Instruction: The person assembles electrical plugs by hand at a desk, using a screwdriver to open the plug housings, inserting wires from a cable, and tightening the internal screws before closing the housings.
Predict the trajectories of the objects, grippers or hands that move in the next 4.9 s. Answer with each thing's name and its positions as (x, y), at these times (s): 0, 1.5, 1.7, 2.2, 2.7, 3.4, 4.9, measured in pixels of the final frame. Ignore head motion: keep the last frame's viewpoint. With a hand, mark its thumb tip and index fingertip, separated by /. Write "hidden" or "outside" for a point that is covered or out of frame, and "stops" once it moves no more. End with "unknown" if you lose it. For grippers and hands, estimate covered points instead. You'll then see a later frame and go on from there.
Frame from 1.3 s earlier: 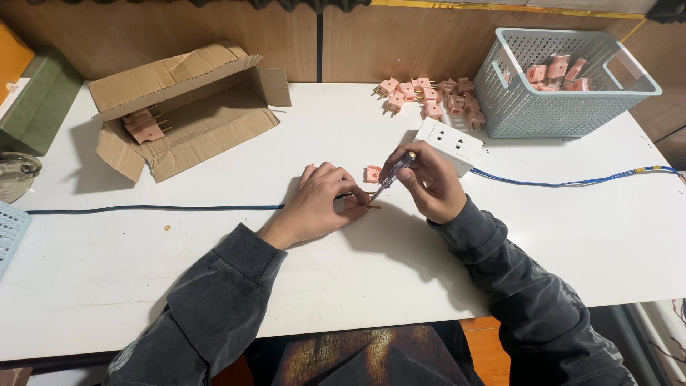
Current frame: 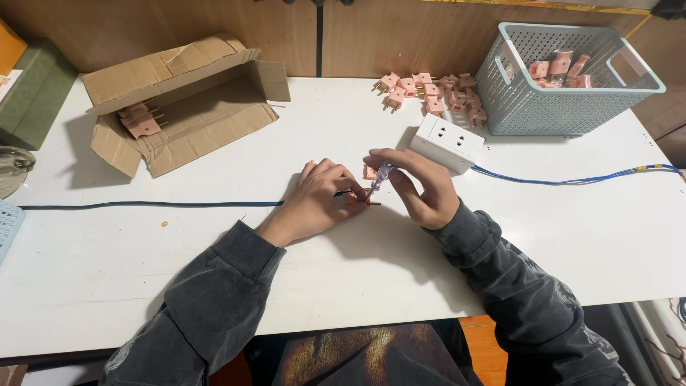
left hand: (366, 208)/(361, 201) (369, 212)/(362, 187) (369, 212)/(362, 186) (367, 213)/(361, 186) (367, 212)/(362, 181) (368, 211)/(363, 191) (368, 212)/(365, 189)

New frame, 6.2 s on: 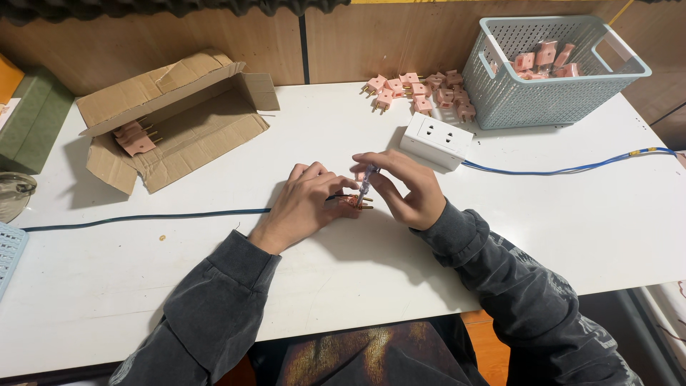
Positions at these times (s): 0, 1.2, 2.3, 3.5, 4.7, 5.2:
clear-handled tester screwdriver: (367, 182) (373, 178) (377, 153) (377, 153) (379, 155) (395, 133)
left hand: (361, 216)/(355, 191) (361, 213)/(355, 189) (340, 210)/(345, 191) (311, 177)/(309, 158) (359, 213)/(360, 180) (361, 212)/(361, 185)
right hand: (366, 176)/(355, 161) (377, 166)/(371, 151) (366, 196)/(362, 193) (371, 181)/(374, 164) (396, 165)/(398, 156) (398, 140)/(403, 128)

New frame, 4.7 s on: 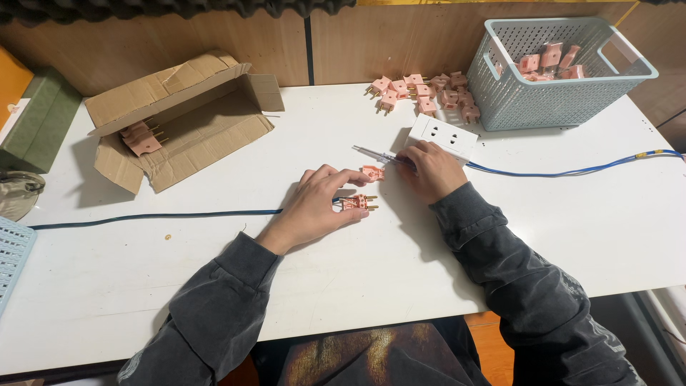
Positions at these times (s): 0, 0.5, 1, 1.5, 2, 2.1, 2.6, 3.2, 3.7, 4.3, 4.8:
clear-handled tester screwdriver: (384, 157) (400, 134) (385, 169) (382, 172) (381, 168) (380, 169) (378, 173) (375, 175) (369, 176) stops
left hand: (363, 214)/(365, 182) (366, 214)/(365, 186) (365, 211)/(353, 188) stops
right hand: (401, 166)/(402, 157) (403, 141)/(408, 129) (389, 160)/(378, 153) (385, 166)/(376, 160) (379, 165)/(380, 151) (380, 167)/(380, 151) (379, 173)/(378, 150) (374, 175)/(372, 143) (366, 175)/(359, 151) (368, 165)/(360, 153) (365, 164)/(361, 147)

